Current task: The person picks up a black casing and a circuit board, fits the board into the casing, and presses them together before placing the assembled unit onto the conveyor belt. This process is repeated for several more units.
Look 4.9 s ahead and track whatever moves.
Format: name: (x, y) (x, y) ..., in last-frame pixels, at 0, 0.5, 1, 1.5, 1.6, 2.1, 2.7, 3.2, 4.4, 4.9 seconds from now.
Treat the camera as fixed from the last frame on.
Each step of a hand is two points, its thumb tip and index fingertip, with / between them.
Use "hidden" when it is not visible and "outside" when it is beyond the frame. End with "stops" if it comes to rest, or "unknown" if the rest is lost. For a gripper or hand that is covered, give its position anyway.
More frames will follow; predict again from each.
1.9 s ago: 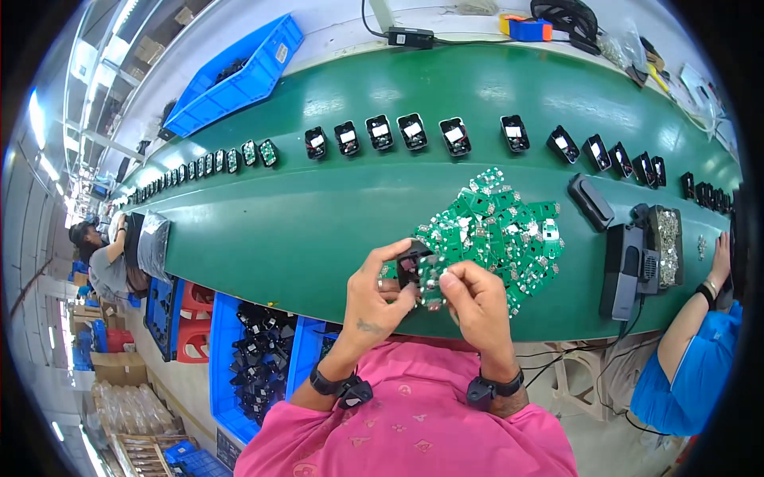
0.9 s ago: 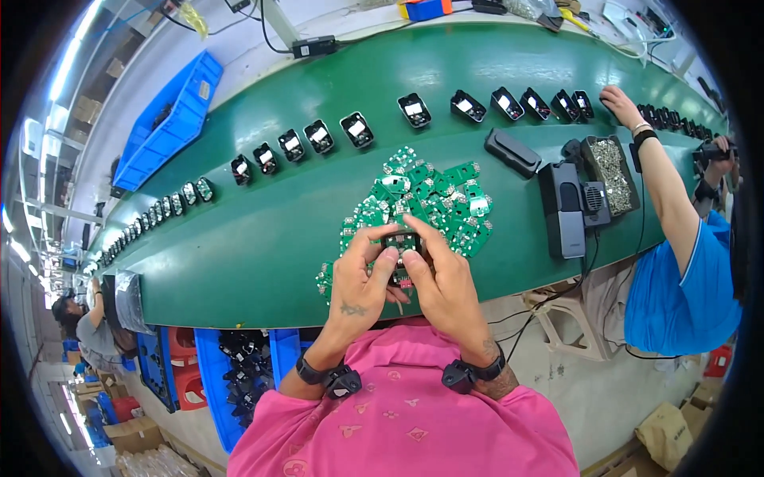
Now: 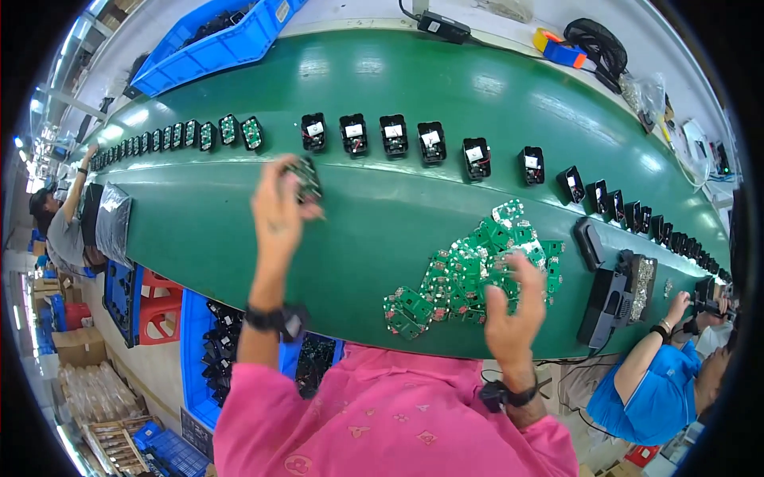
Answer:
black casing: (304, 182) (274, 138) stops
green circuit board: (306, 181) (273, 137) stops
black casing: (313, 131) (313, 131) (302, 133) (347, 228) (355, 236) (385, 258) (404, 265) (387, 259) (469, 269) (473, 279)
green circuit board: hidden hidden hidden hidden hidden (457, 264) (439, 266) (413, 262) (462, 277) (462, 288)
pile of green circuit boards: (483, 268) (487, 272) (490, 266) (504, 258) (504, 257) (531, 254) stops
left hand: (294, 173)/(297, 160) (280, 138)/(277, 101) (308, 150)/(290, 110) (364, 249)/(342, 202) (368, 255)/(356, 212) (378, 259)/(398, 267) (421, 282)/(418, 280) (403, 271)/(403, 268) (457, 292)/(462, 243) (445, 298)/(461, 247)
right hand: (488, 287)/(518, 252) (478, 325)/(533, 293) (482, 308)/(534, 269) (404, 305)/(414, 266) (408, 303)/(416, 269) (449, 275)/(447, 263) (449, 258)/(440, 251) (426, 276)/(424, 261) (472, 279)/(472, 275) (470, 300)/(475, 299)

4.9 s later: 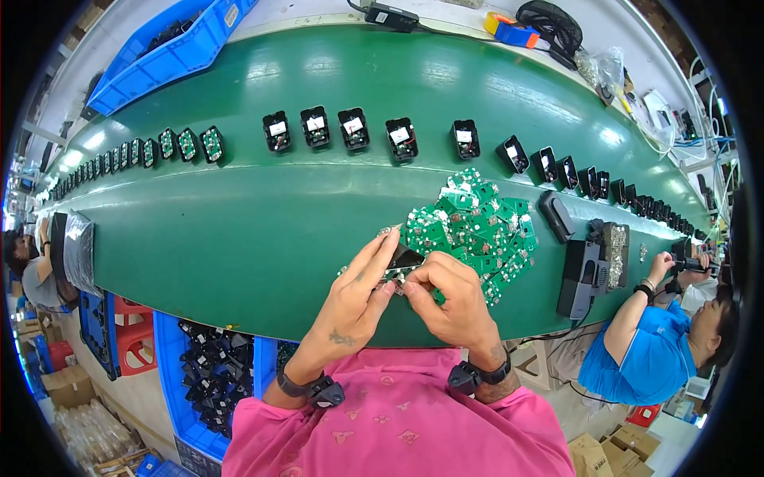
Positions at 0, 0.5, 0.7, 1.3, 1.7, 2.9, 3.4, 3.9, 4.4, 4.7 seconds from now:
black casing: (405, 261) (384, 252) (394, 251) (396, 262) (410, 265) (421, 258) (430, 262) (447, 249) (385, 254) (372, 242)
green circuit board: (400, 273) (398, 264) (394, 262) (397, 270) (425, 286) (423, 259) (429, 263) hidden hidden hidden
left hand: (384, 285)/(392, 230) (383, 282)/(389, 233) (378, 275)/(381, 225) (409, 290)/(401, 239) (409, 286)/(420, 245) (415, 268)/(415, 232) (420, 265)/(422, 237) (431, 261)/(429, 234) (367, 262)/(361, 239) (354, 250)/(355, 225)
right hand: (410, 284)/(416, 283) (400, 278)/(406, 279) (403, 270)/(408, 272) (413, 277)/(415, 276) (440, 269)/(440, 285) (432, 271)/(440, 284) (442, 265)/(445, 237) (443, 259)/(444, 229) (389, 259)/(383, 230) (377, 257)/(373, 230)

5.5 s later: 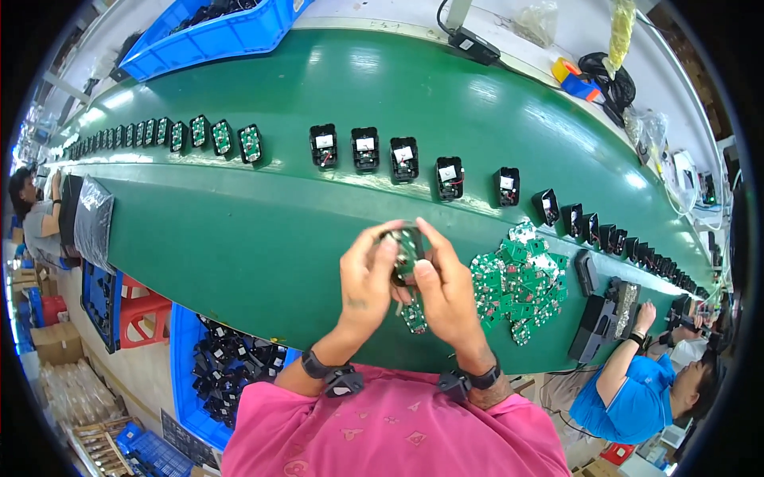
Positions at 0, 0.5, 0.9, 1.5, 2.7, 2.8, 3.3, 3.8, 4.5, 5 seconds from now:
black casing: (406, 254) (403, 255) (430, 284) (418, 321) (442, 332) (438, 341) (460, 293) (464, 289) (451, 330) (443, 358)
green circuit board: (403, 252) (398, 250) hidden hidden hidden hidden (455, 309) (466, 299) hidden hidden
left hand: (394, 241)/(399, 227) (390, 239)/(399, 247) (420, 299)/(430, 273) (434, 344)/(448, 305) (433, 328)/(446, 309) (443, 335)/(447, 323) (444, 312)/(449, 260) (448, 295)/(450, 255) (441, 336)/(456, 331) (450, 365)/(445, 356)
right hand: (417, 265)/(423, 224) (398, 295)/(410, 233) (426, 299)/(437, 242) (436, 316)/(429, 293) (422, 340)/(454, 295) (423, 339)/(450, 313) (465, 309)/(479, 270) (455, 301)/(462, 261) (431, 340)/(462, 308) (433, 352)/(443, 331)

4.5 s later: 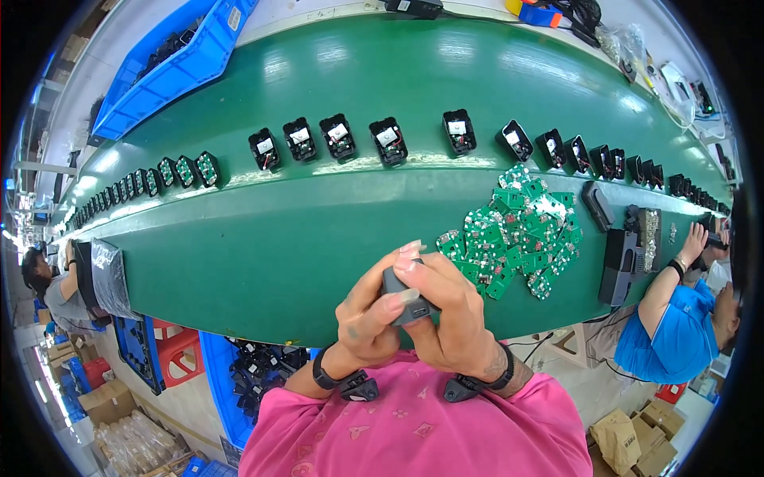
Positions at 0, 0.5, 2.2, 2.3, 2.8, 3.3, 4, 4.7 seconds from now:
black casing: (407, 296) (402, 330) (434, 315) (434, 315) (443, 308) (311, 206) (246, 142) (246, 142)
green circuit board: hidden hidden hidden hidden hidden (312, 205) (242, 142) hidden
left hand: (405, 304)/(405, 296) (414, 337)/(390, 327) (437, 324)/(431, 291) (437, 316)/(431, 292) (443, 310)/(447, 290) (298, 200)/(298, 179) (317, 148)/(288, 112) (322, 150)/(299, 108)
right hand: (393, 312)/(397, 268) (402, 325)/(378, 298) (422, 323)/(437, 260) (424, 325)/(438, 264) (437, 306)/(450, 264) (441, 284)/(441, 242) (466, 280)/(461, 257) (602, 271)/(593, 268)

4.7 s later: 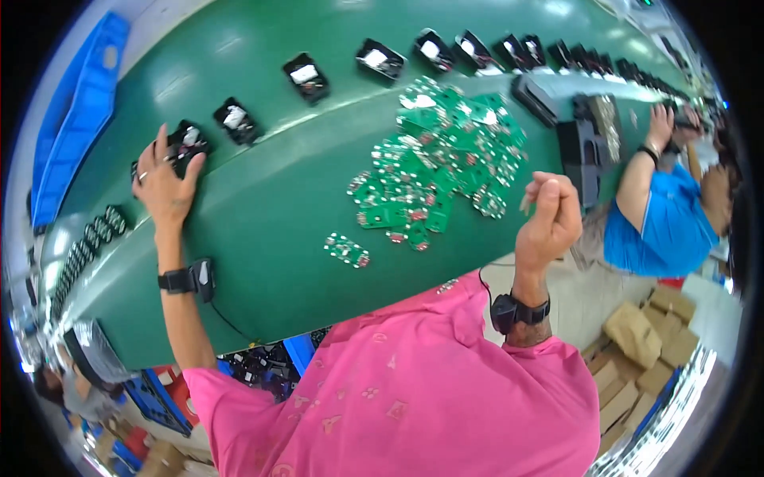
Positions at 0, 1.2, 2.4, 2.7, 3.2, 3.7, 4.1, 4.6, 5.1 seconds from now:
black casing: (140, 174) (142, 191) (135, 207) stops
black casing: (189, 142) (189, 142) (189, 142) (189, 142) (189, 142) (189, 142) (164, 164) (164, 155) (133, 244)
left hand: (200, 156)/(164, 128) (142, 210)/(132, 183) (136, 226)/(129, 191) (133, 227)/(130, 193) (131, 221)/(126, 180) (191, 184)/(146, 145) (204, 171)/(169, 135) (186, 152)/(163, 127) (155, 224)/(119, 213)
right hand: (545, 183)/(532, 182) (479, 224)/(485, 234) (473, 217)/(478, 228) (472, 216)/(477, 226) (472, 217)/(477, 226) (470, 217)/(476, 225) (472, 216)/(476, 225) (478, 208)/(482, 218) (488, 200)/(494, 209)

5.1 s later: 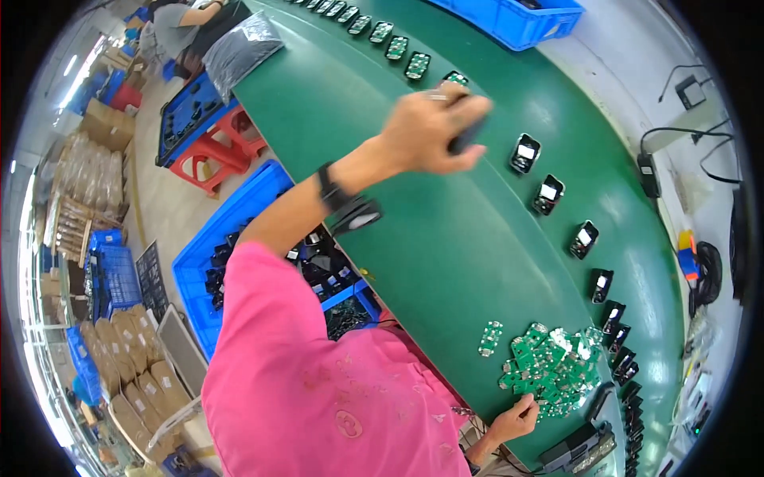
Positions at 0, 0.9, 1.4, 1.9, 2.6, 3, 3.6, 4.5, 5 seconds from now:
black casing: (466, 129) (254, 221) hidden hidden hidden hidden hidden hidden hidden
black casing: (524, 154) (524, 154) (524, 154) (524, 154) (515, 129) hidden hidden hidden hidden
black casing: (548, 194) (548, 194) (548, 194) (548, 194) (534, 153) (444, 161) (223, 312) hidden hidden
black casing: (583, 240) (583, 240) (583, 240) (583, 240) (583, 240) (583, 240) (583, 240) (583, 240) (570, 223)
green circuit board: hidden hidden hidden hidden hidden hidden hidden (492, 394) (540, 376)
left hand: (475, 146)/(487, 105) (271, 209)/(247, 212) (262, 198)/(244, 192) (516, 217)/(539, 160) (538, 174)/(542, 134) (456, 179)/(438, 132) (234, 308)/(216, 319) (279, 245)/(266, 229) (552, 233)/(576, 196)
right hand: (532, 396)/(523, 402) (460, 408)/(466, 410) (456, 415)/(470, 414) (452, 391)/(462, 394) (453, 393)/(463, 385) (446, 383)/(450, 374) (462, 386)/(460, 371) (487, 407)/(501, 386) (540, 391)/(559, 376)

